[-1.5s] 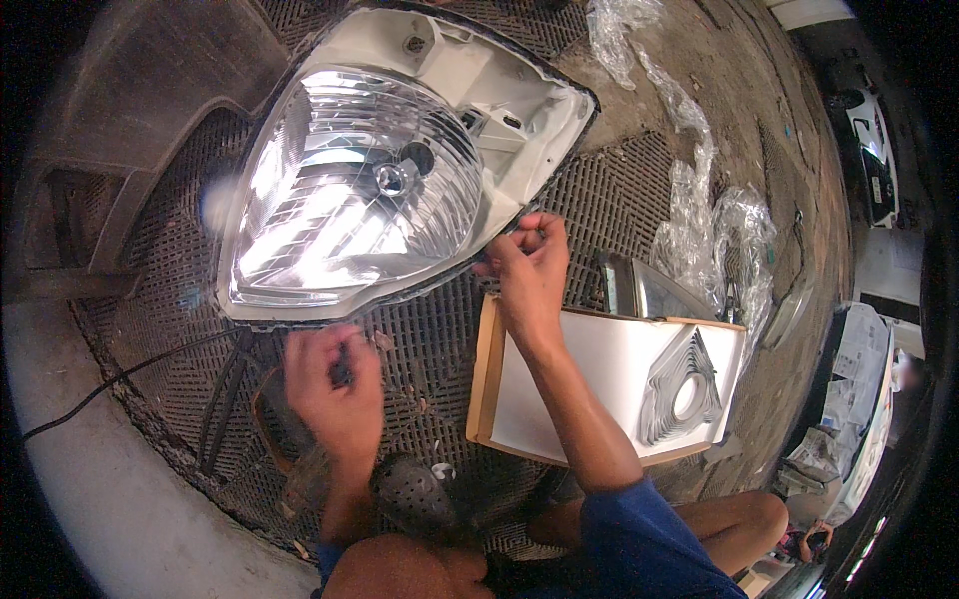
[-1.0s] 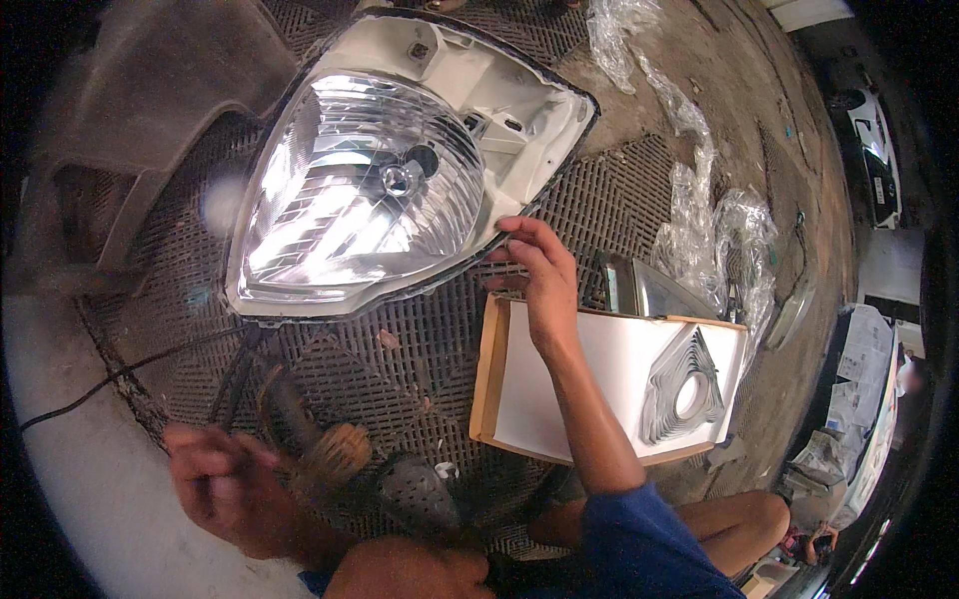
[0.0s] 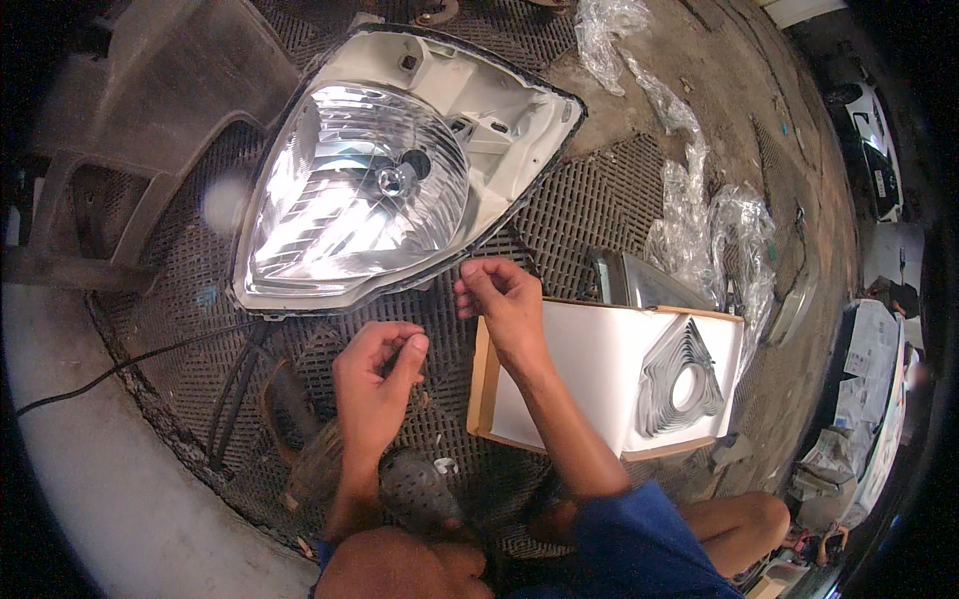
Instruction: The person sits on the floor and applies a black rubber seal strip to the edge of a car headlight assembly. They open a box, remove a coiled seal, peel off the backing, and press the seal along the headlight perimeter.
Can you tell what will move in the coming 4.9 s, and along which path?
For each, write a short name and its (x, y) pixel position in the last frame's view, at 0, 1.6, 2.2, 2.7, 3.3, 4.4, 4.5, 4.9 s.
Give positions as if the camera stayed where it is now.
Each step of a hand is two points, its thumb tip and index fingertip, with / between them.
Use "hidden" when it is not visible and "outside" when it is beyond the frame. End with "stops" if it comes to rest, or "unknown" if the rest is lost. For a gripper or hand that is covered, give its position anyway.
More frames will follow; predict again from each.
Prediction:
black rubber sealant strip: hidden hidden (495, 235) (475, 309) (468, 318) (473, 340) (481, 332) (518, 237)
left hand: (419, 337)/(416, 333) (420, 343)/(413, 329) (484, 298)/(479, 241) (466, 317)/(460, 298) (455, 330)/(451, 308) (457, 345)/(459, 344) (446, 343)/(449, 344) (404, 329)/(404, 311)
right hand: (464, 269)/(461, 269) (506, 260)/(496, 236) (518, 258)/(505, 225) (484, 305)/(472, 308) (488, 322)/(480, 302) (490, 343)/(488, 328) (509, 324)/(511, 311) (535, 247)/(534, 226)

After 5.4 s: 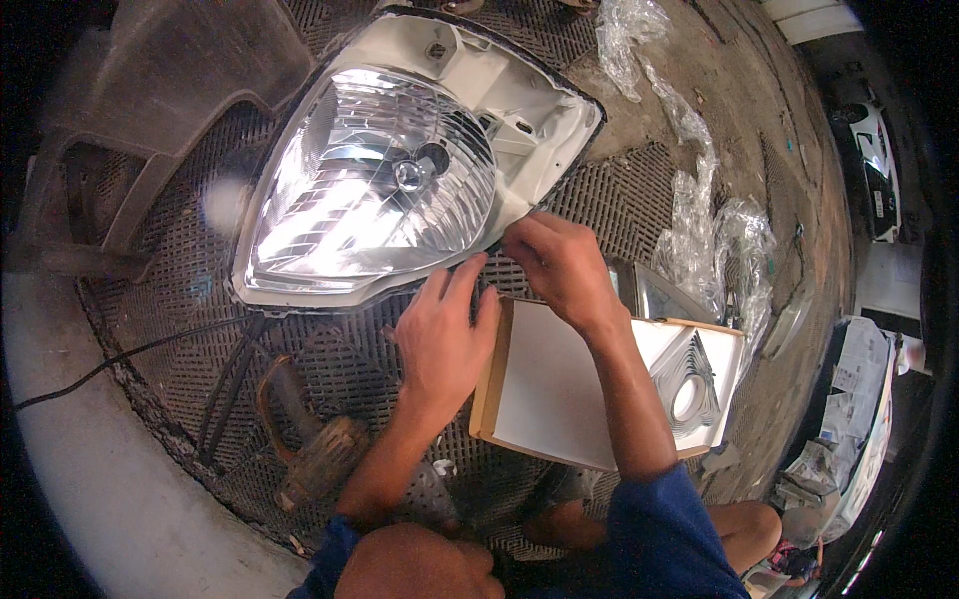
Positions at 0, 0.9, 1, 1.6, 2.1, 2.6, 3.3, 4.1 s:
black rubber sealant strip: (494, 247) (503, 240) (510, 239) (506, 240) (512, 237) (501, 244) (471, 355) (465, 336)
left hand: (489, 293)/(480, 257) (481, 278)/(488, 252) (480, 281)/(490, 251) (480, 282)/(497, 244) (477, 276)/(491, 247) (474, 279)/(489, 249) (458, 366)/(454, 338) (450, 348)/(444, 342)
right hand: (519, 251)/(513, 240) (534, 243)/(525, 228) (540, 242)/(536, 230) (513, 229)/(524, 233) (521, 230)/(530, 226) (508, 232)/(530, 230) (481, 360)/(475, 330) (483, 343)/(476, 324)

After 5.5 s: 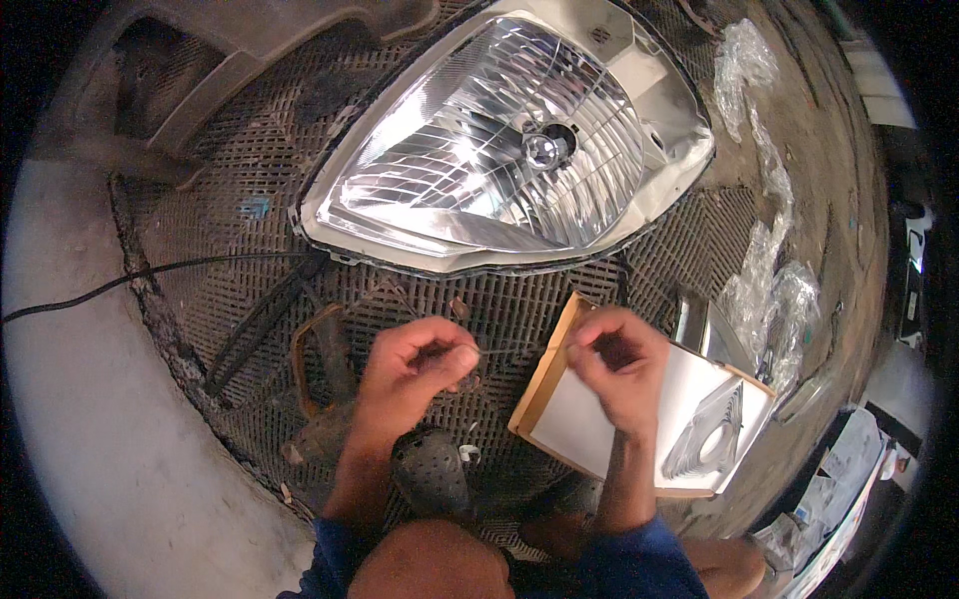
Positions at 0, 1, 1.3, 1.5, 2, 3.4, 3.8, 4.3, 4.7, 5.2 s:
black rubber sealant strip: (521, 350) (513, 271) (516, 268) (518, 269) (520, 267) (514, 269) (521, 265) stops
left hand: (470, 353)/(469, 349) (490, 301)/(489, 271) (495, 290)/(499, 268) (497, 285)/(498, 265) (499, 290)/(508, 273) (495, 281)/(497, 268) (496, 282)/(506, 270) (501, 277)/(504, 265) (497, 278)/(505, 264) (492, 278)/(503, 265)
right hand: (572, 345)/(582, 335) (533, 283)/(536, 265) (531, 282)/(529, 262) (534, 283)/(534, 264) (537, 282)/(534, 268) (539, 293)/(533, 265) (535, 289)/(532, 260) (539, 288)/(540, 263) (541, 290)/(537, 257) (540, 291)/(542, 256)

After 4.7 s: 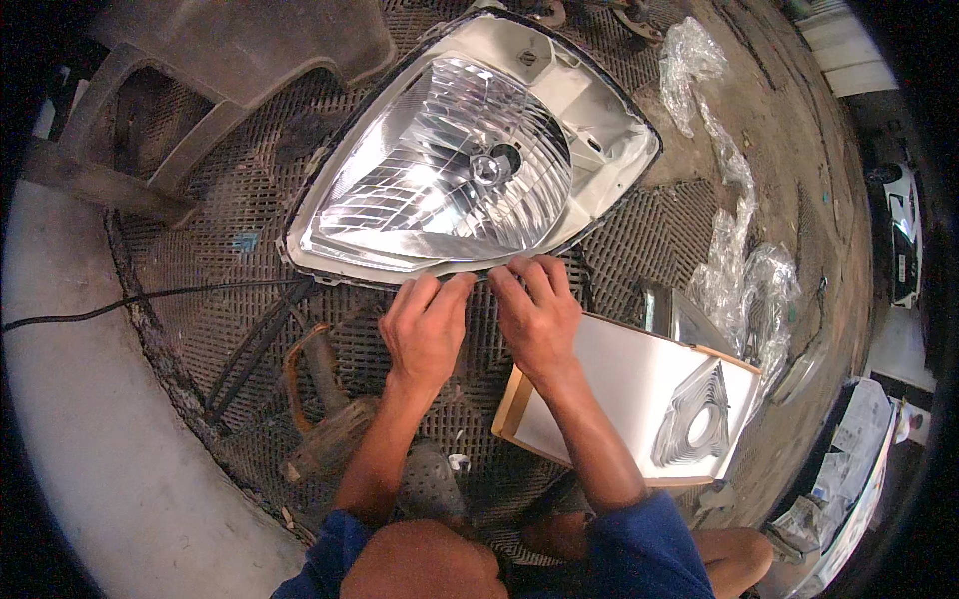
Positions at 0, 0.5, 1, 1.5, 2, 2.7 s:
left hand: (463, 288)/(468, 275) (459, 290)/(467, 276) (459, 288)/(466, 274) (462, 286)/(465, 274) (462, 284)/(460, 277) (445, 348)/(461, 332)
right hand: (506, 297)/(497, 266) (504, 297)/(500, 264) (496, 298)/(490, 268) (503, 294)/(494, 271) (510, 293)/(499, 271) (468, 369)/(473, 335)

